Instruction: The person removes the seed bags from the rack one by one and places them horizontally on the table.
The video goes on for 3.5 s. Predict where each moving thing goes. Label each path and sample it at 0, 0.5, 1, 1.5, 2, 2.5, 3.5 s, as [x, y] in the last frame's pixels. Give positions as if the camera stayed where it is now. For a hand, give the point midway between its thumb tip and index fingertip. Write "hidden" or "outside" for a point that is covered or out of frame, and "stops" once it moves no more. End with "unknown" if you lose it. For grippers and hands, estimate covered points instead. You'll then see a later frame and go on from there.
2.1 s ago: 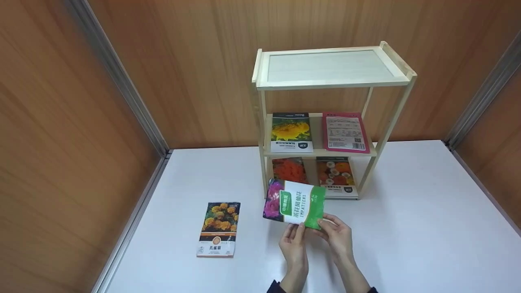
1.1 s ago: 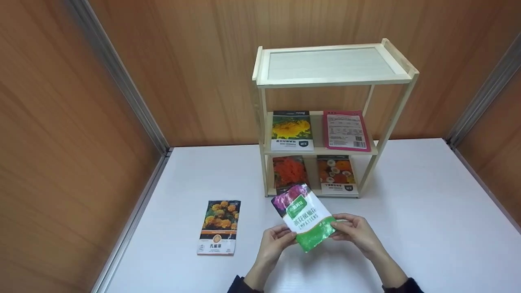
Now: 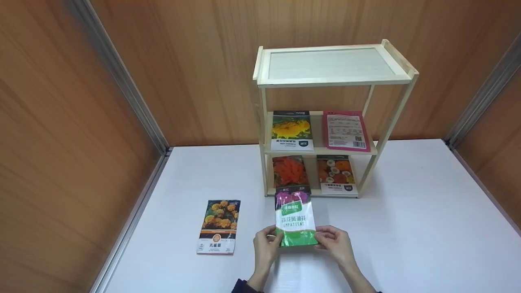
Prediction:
green and white impatiens seed bag: [296, 218] [273, 222] [261, 223] [260, 223] [265, 225] stops
left hand: [276, 231] [256, 235] [241, 235] [242, 233] [243, 229] [266, 211] [288, 140]
right hand: [312, 231] [287, 236] [273, 237] [273, 240] [276, 236] [292, 219] [306, 133]

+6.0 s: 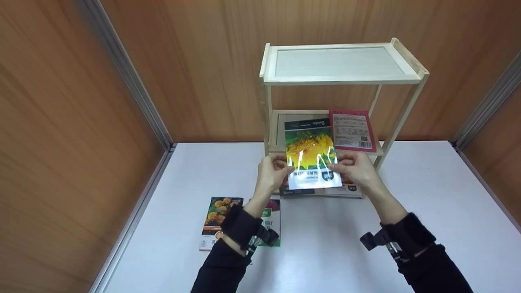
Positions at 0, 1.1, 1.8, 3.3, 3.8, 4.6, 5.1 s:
yellow sunflower seed bag: [312, 153] [316, 201] [316, 199] [315, 229] [314, 225] [299, 199] [300, 201]
left hand: [287, 163] [292, 209] [295, 216] [287, 236] [283, 226] [296, 213] [292, 215]
right hand: [327, 163] [329, 214] [328, 214] [344, 215] [340, 220] [324, 213] [318, 219]

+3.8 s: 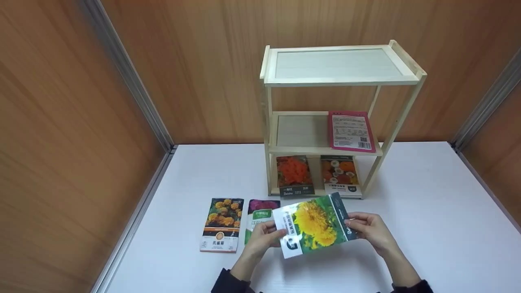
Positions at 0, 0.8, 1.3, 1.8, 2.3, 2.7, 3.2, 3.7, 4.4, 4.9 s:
yellow sunflower seed bag: [314, 225] [300, 200] [301, 202] [309, 217] [315, 224] [310, 226] [307, 229] stops
left hand: [283, 226] [296, 214] [292, 216] [293, 226] [293, 230] [288, 229] [284, 231] [283, 230] [284, 230] [295, 225]
right hand: [340, 220] [324, 213] [319, 220] [328, 228] [331, 232] [325, 236] [322, 239] [322, 238] [324, 239] [332, 228]

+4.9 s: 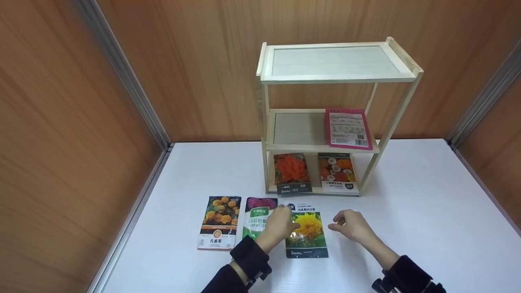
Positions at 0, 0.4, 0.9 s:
left hand: [292, 222] [303, 198] [324, 154]
right hand: [329, 225] [337, 201] [354, 141]

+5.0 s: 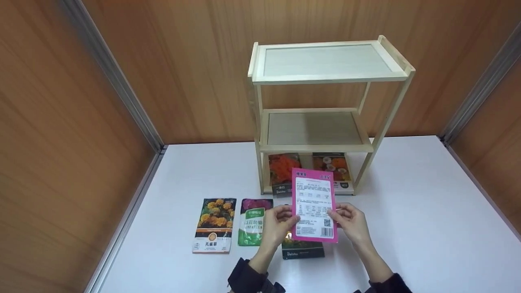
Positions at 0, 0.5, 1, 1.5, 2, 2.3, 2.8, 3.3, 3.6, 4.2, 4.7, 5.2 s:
pink seed bag with multicolored flowers: [314, 205] [315, 194] [319, 201] [319, 205] [322, 214] [321, 215] [317, 219] [317, 212] [322, 214] [341, 224] [346, 226] [346, 229]
left hand: [294, 213] [303, 212] [311, 221] [313, 226] [293, 199] [291, 202] [289, 214] [293, 216] [297, 220] [319, 230] [327, 232] [326, 235]
right hand: [327, 209] [317, 202] [318, 204] [323, 211] [323, 216] [321, 216] [325, 212] [332, 213] [338, 221] [356, 229] [365, 231] [366, 237]

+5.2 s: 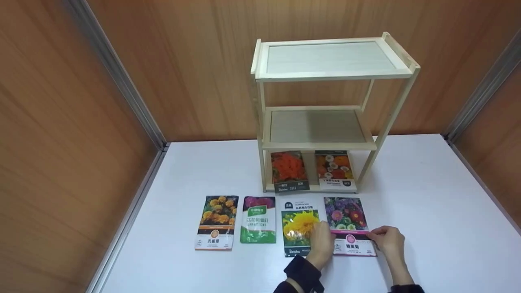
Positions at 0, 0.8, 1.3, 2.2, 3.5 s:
left hand: [329, 233] [311, 228] [285, 196] [285, 180] [278, 190]
right hand: [368, 235] [350, 223] [322, 197] [300, 174] [307, 180]

